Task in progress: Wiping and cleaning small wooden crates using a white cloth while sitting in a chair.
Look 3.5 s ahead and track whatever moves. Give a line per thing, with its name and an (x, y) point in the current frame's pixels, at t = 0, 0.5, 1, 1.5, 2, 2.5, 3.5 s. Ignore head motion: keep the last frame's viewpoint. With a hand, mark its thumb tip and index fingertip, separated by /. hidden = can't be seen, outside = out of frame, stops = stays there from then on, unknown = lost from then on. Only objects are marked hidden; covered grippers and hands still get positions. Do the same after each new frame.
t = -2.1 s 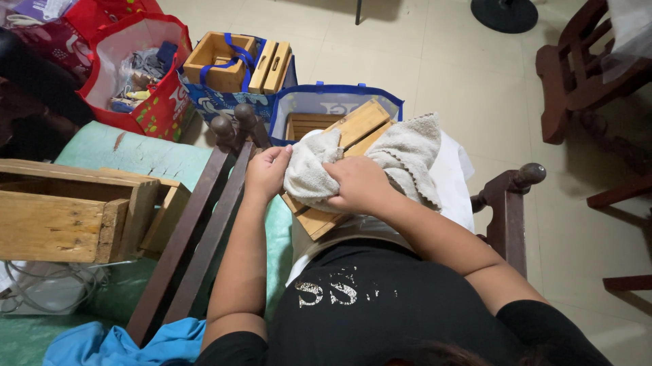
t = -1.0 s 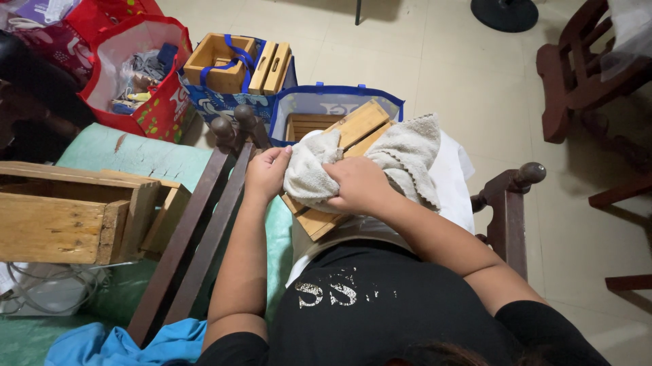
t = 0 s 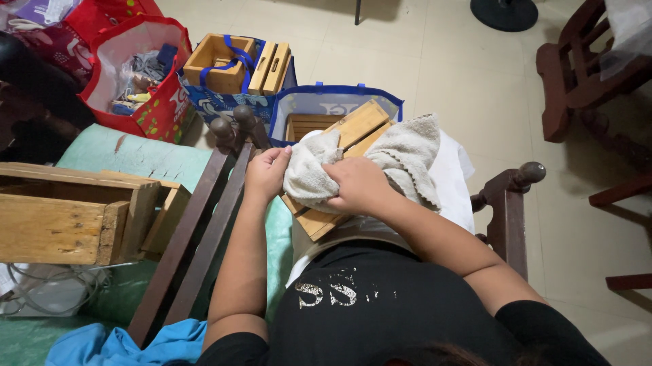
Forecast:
white cleaning cloth: (359, 163) (359, 162) (351, 146) (355, 164) (377, 109) (337, 153) (375, 84)
small slatted wooden crate: (341, 167) (342, 167) (338, 172) (338, 165) (332, 174) (337, 169) (330, 157)
left hand: (289, 148)/(292, 154) (289, 149)/(292, 154) (290, 147)/(292, 152) (279, 143)/(286, 147) (293, 141)/(294, 148) (293, 140)/(296, 141) (290, 120)/(295, 122)
right hand: (326, 200)/(323, 168) (325, 199)/(324, 171) (340, 164)/(348, 148) (327, 197)/(330, 180) (373, 123)/(381, 114) (306, 182)/(324, 168) (369, 89)/(382, 82)

